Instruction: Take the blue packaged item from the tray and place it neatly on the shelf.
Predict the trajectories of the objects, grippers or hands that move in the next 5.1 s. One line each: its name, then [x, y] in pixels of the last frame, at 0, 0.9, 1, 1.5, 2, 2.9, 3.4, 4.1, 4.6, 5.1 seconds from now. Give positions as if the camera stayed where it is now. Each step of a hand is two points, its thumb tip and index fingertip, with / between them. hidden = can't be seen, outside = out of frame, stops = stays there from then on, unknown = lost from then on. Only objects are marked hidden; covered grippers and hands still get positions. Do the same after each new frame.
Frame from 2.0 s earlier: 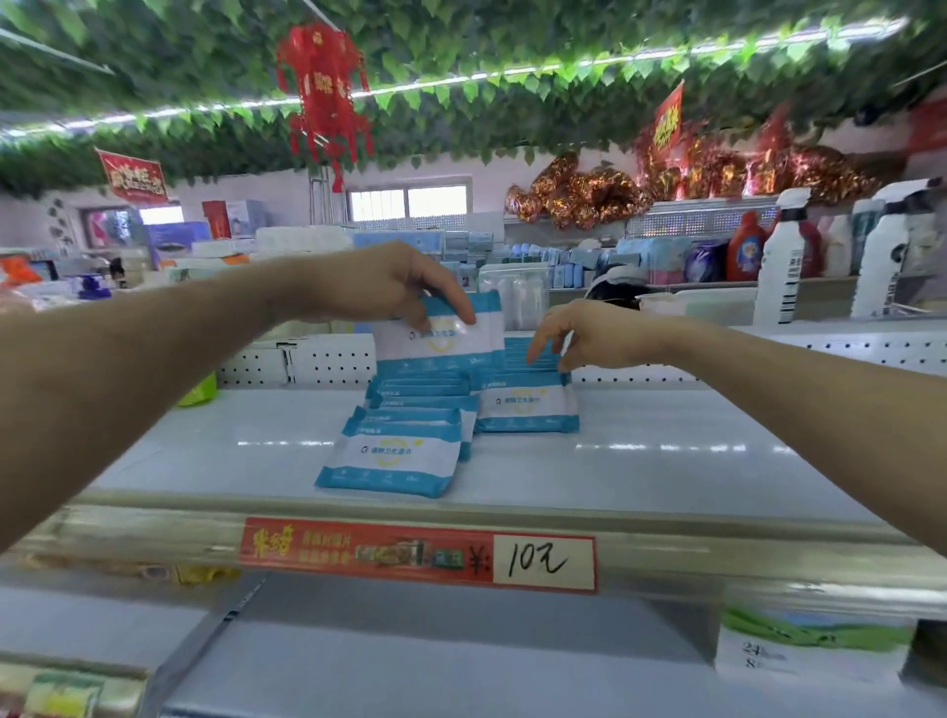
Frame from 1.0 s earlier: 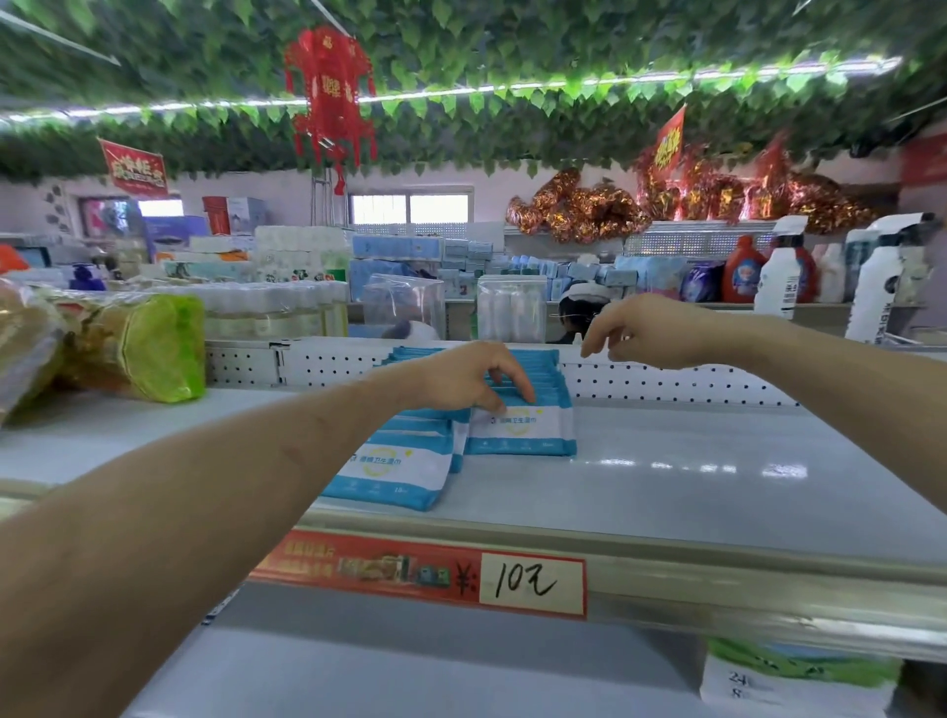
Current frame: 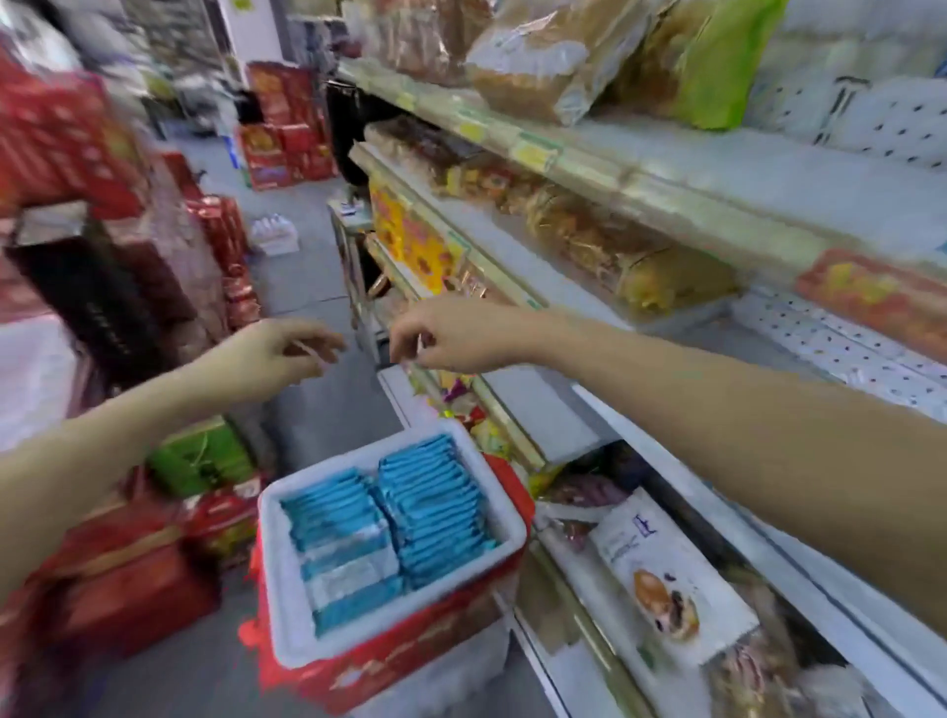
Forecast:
blue and white wipes pack: [355, 586] [355, 586] [355, 586] [343, 602] [377, 443] [423, 433] [438, 309] outside outside outside
blue and white wipes pack: [346, 551] [346, 551] [346, 551] [346, 551] [346, 551] [346, 599] [308, 340] [671, 80] outside outside
left hand: [312, 374]/[345, 355] [231, 539]/[265, 520] [231, 538]/[264, 519] [251, 536]/[277, 519] [304, 545]/[339, 544] [337, 591]/[366, 584] [292, 333]/[335, 330] [665, 65]/[726, 49] outside outside
right hand: [424, 353]/[404, 354] [370, 577]/[355, 595] [367, 573]/[354, 610] [364, 583]/[336, 614] [397, 446]/[369, 453] [441, 436]/[412, 438] [469, 318]/[426, 318] outside/[918, 100] outside outside

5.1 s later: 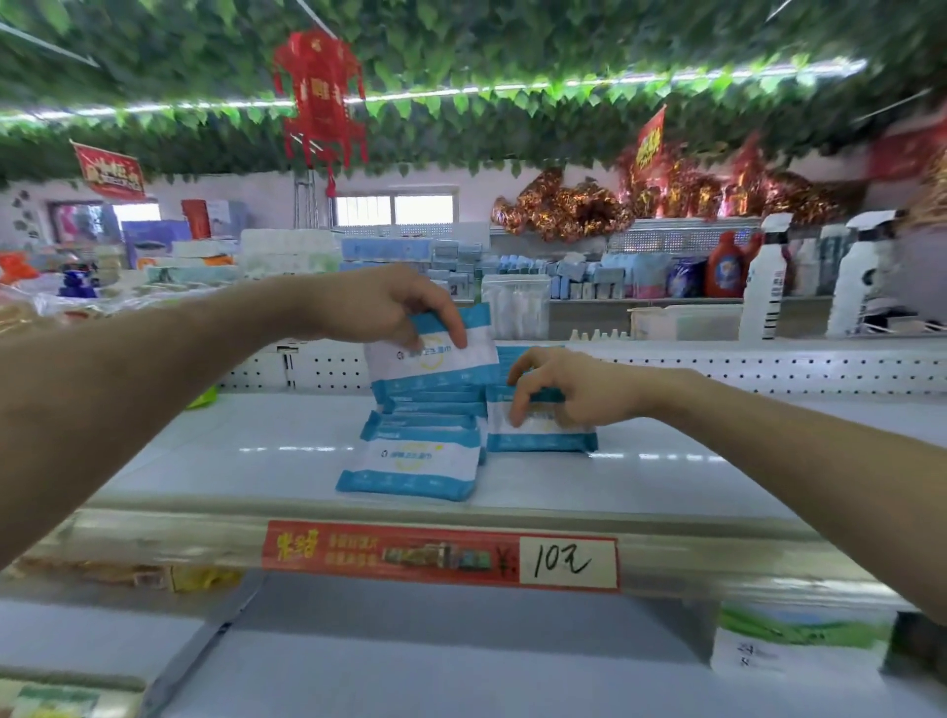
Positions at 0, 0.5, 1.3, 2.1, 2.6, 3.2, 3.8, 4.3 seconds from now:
blue and white wipes pack: [432, 352] [539, 374] [552, 435] hidden hidden hidden hidden hidden
left hand: [422, 344]/[461, 338] [525, 359]/[568, 363] [521, 410]/[558, 415] outside unknown
right hand: [559, 413]/[519, 424] [620, 371]/[592, 363] [610, 348]/[579, 349] outside outside outside outside outside

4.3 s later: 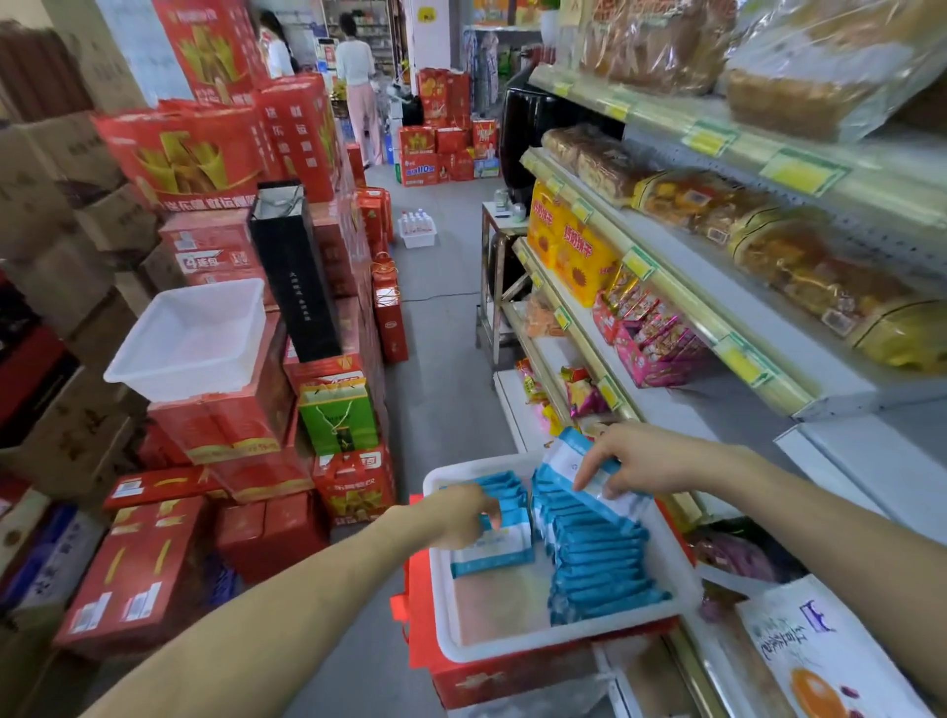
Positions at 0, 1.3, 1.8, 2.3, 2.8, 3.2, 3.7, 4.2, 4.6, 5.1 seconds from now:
blue and white wipes pack: [595, 477] [633, 440] [892, 227] hidden hidden hidden hidden hidden hidden hidden
blue and white wipes pack: [491, 545] [504, 471] [659, 221] outside hidden hidden hidden hidden hidden hidden
left hand: [467, 522]/[494, 524] [485, 454]/[526, 470] [646, 207]/[704, 215] unknown
right hand: [600, 493]/[573, 489] [645, 451]/[613, 449] [936, 231]/[858, 248] unknown

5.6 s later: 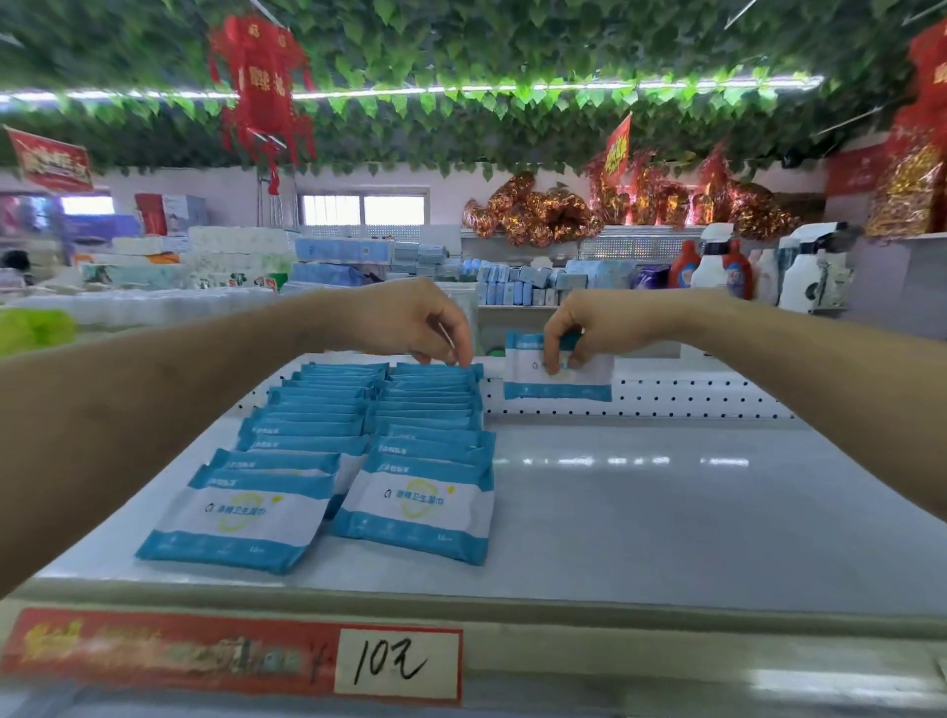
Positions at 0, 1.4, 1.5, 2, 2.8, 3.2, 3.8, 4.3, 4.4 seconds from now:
blue and white wipes pack: [558, 367] [526, 399] stops
left hand: [453, 350]/[467, 360] outside/[12, 455] outside unknown
right hand: [567, 366]/[549, 369] [375, 333]/[354, 346] [272, 343]/[253, 349] outside outside outside outside unknown

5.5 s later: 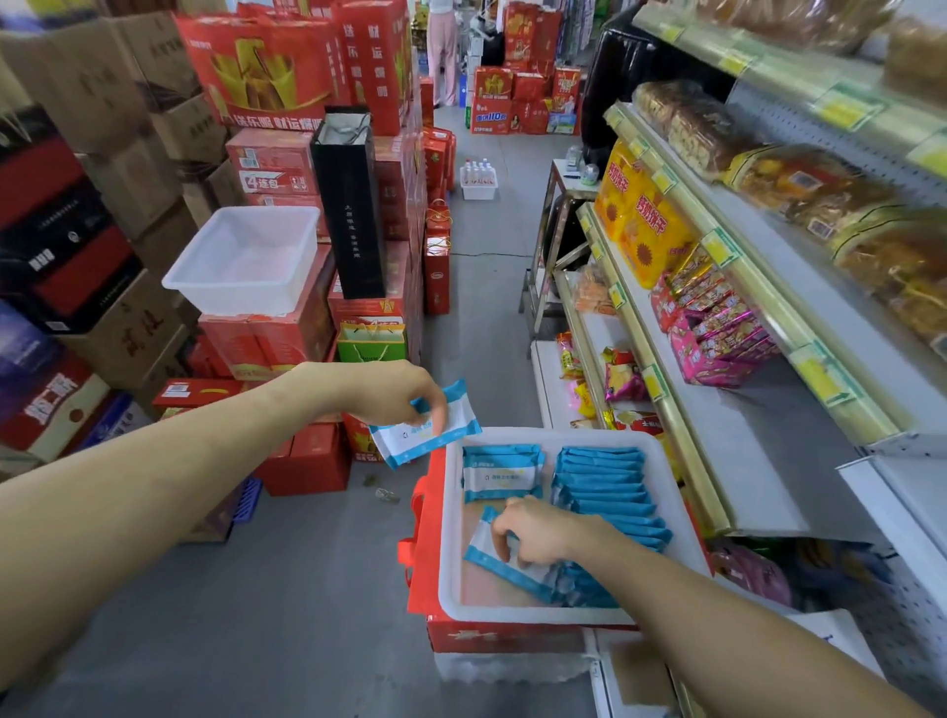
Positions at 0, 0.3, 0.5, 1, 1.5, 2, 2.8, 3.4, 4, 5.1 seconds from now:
blue and white wipes pack: [425, 425] [443, 405] [468, 384] [637, 261] outside hidden hidden hidden hidden hidden
blue and white wipes pack: [515, 554] [519, 519] [550, 460] [786, 345] outside hidden hidden hidden hidden hidden
left hand: [421, 417]/[442, 434] [436, 399]/[455, 413] [447, 386]/[477, 394] [589, 254]/[637, 280] outside unknown
right hand: [527, 556]/[508, 557] [531, 522]/[502, 522] [556, 465]/[521, 460] [804, 352]/[733, 344] outside unknown

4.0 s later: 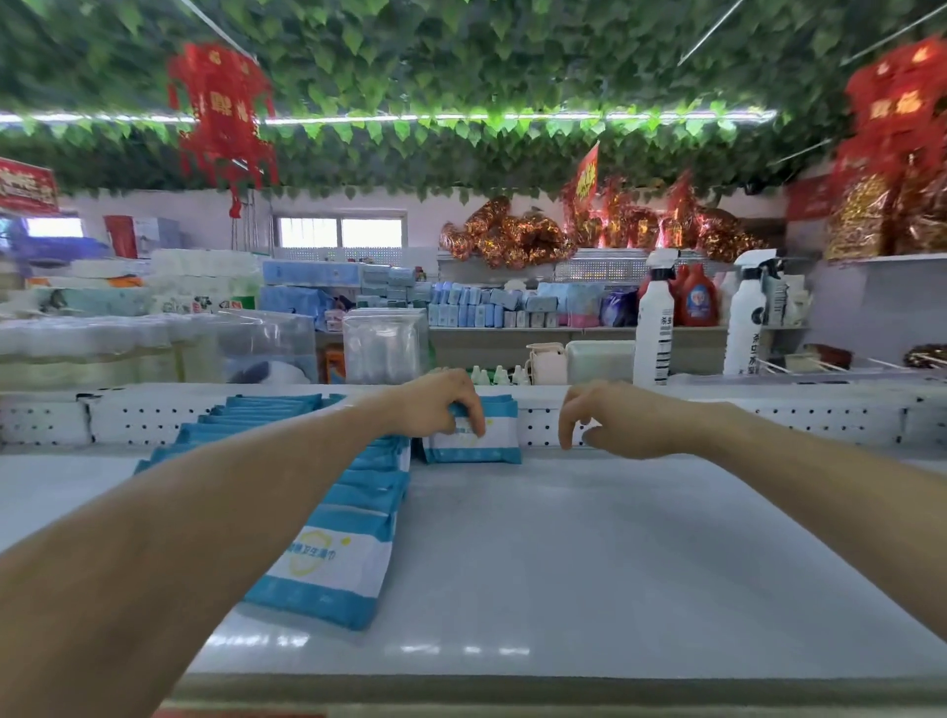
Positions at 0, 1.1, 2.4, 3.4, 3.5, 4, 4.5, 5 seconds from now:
left hand: [447, 426]/[479, 432] outside unknown
right hand: [583, 439]/[564, 449] outside unknown

